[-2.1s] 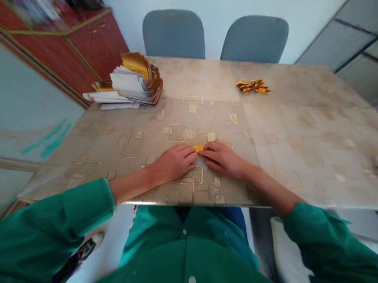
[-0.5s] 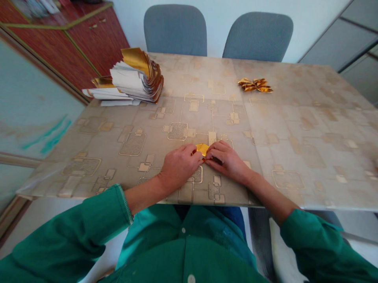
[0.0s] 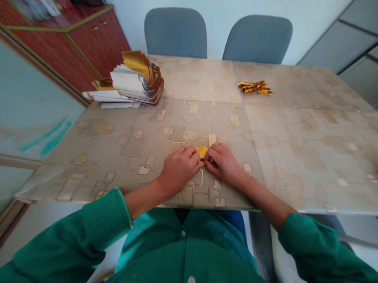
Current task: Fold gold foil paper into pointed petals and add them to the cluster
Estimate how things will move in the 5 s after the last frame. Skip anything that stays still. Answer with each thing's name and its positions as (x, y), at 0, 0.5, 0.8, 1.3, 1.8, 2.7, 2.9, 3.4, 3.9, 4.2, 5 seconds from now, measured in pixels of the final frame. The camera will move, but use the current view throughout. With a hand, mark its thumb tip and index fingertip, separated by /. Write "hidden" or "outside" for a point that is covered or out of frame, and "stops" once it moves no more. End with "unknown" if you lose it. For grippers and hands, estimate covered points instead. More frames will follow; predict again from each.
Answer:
small folded gold foil paper: (202, 153) (202, 154) (203, 154) (201, 155) (205, 160) (202, 159) (202, 158) (203, 161) stops
left hand: (201, 162)/(195, 160) (201, 163)/(195, 161) (200, 163)/(195, 160) (198, 162)/(198, 160) (198, 161)/(203, 162) (194, 167)/(199, 162) (196, 167)/(200, 163) (200, 164)/(198, 163) (201, 173)/(199, 165) (196, 172)/(195, 170) (197, 170)/(198, 166)
right hand: (205, 160)/(207, 163) (205, 160)/(206, 162) (206, 161)/(206, 162) (206, 159)/(205, 161) (209, 168)/(204, 167) (208, 168)/(200, 158) (207, 167)/(201, 160) (209, 170)/(203, 167) (205, 174)/(204, 168) (205, 172)/(201, 168) (205, 172)/(199, 167)

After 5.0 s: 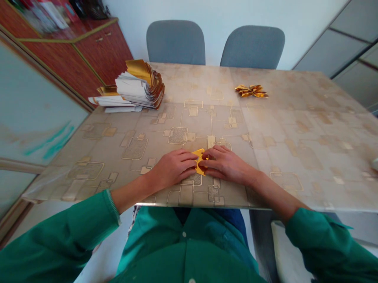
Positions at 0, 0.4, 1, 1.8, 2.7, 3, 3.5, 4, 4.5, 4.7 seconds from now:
left hand: (197, 170)/(198, 166) (195, 167)/(196, 166) (190, 168)/(197, 165) (197, 168)/(196, 165) (197, 165)/(194, 166) (197, 167)/(193, 167) (199, 167)/(197, 163) (199, 167)/(198, 166) (198, 167)/(200, 154) (199, 168)/(201, 159)
right hand: (204, 172)/(199, 167) (207, 176)/(200, 166) (204, 170)/(203, 167) (201, 166)/(202, 166) (202, 162)/(205, 165) (202, 163)/(205, 164) (200, 163)/(201, 165) (202, 162)/(202, 165) (205, 162)/(202, 160) (205, 162)/(201, 160)

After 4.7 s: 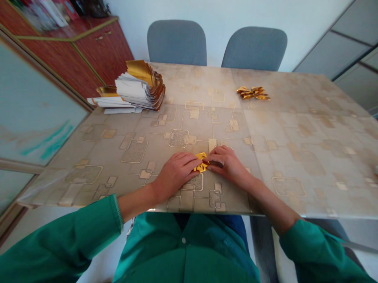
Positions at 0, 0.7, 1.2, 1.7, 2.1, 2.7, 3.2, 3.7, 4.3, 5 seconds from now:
left hand: (200, 172)/(202, 163) (200, 171)/(203, 162) (201, 171)/(203, 160) (200, 171)/(204, 163) (201, 174)/(197, 172) (193, 169)/(194, 170) (189, 170)/(191, 168) (194, 167)/(193, 167) (193, 172)/(192, 169) (194, 164)/(198, 160)

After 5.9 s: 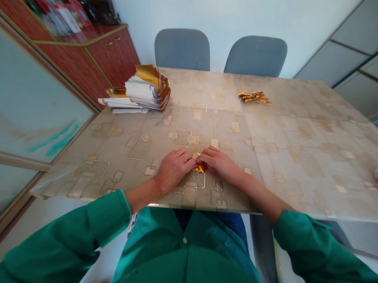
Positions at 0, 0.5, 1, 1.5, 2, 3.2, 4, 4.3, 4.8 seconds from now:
small folded gold foil paper: (199, 164) (197, 163) (198, 159) (197, 157) (198, 156) (197, 154) (204, 149) (205, 144) (201, 143)
left hand: (197, 165)/(191, 165) (192, 172)/(192, 170) (193, 164)/(191, 167) (192, 161)/(192, 159) (193, 159)/(190, 162) (193, 156)/(195, 155) (202, 146)/(203, 147) (198, 140)/(198, 140) (203, 139)/(200, 139)
right hand: (202, 161)/(199, 165) (199, 164)/(192, 160) (212, 164)/(201, 162) (201, 157)/(201, 161) (200, 155)/(200, 155) (200, 155)/(201, 157) (205, 143)/(206, 148) (211, 139)/(211, 144) (205, 140)/(205, 145)

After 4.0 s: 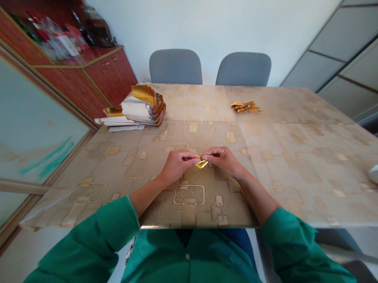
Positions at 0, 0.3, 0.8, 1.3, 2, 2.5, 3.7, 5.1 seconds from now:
small folded gold foil paper: (201, 163) (202, 158) (198, 157) (197, 154) (201, 159) (196, 154) (200, 167) (203, 171)
left hand: (199, 160)/(200, 161) (194, 155)/(195, 153) (199, 154)/(196, 152) (202, 159)/(200, 158) (200, 158)/(199, 163) (188, 145)/(188, 148) (194, 169)/(196, 169) (194, 173)/(200, 171)
right hand: (202, 157)/(203, 161) (207, 153)/(208, 156) (201, 154)/(202, 158) (203, 152)/(203, 155) (202, 156)/(203, 160) (209, 153)/(210, 156) (207, 170)/(205, 170) (208, 171)/(203, 167)

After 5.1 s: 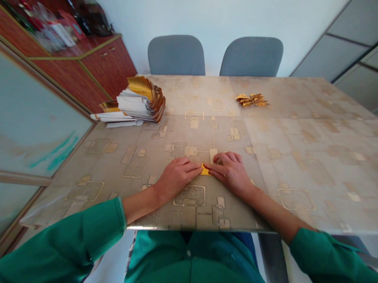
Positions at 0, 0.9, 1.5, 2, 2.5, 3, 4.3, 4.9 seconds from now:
small folded gold foil paper: (204, 170) (201, 161) (198, 149) (199, 147) (200, 147) (201, 150) (203, 156) (202, 156)
left hand: (195, 172)/(202, 170) (195, 159)/(200, 159) (199, 149)/(197, 149) (200, 151)/(197, 150) (201, 152)/(198, 150) (202, 154)/(199, 154) (204, 158)/(201, 161) (203, 159)/(203, 153)
right hand: (209, 170)/(205, 166) (201, 161)/(205, 165) (196, 160)/(196, 148) (201, 156)/(198, 143) (201, 156)/(196, 144) (201, 156)/(197, 146) (203, 155)/(199, 150) (204, 157)/(200, 153)

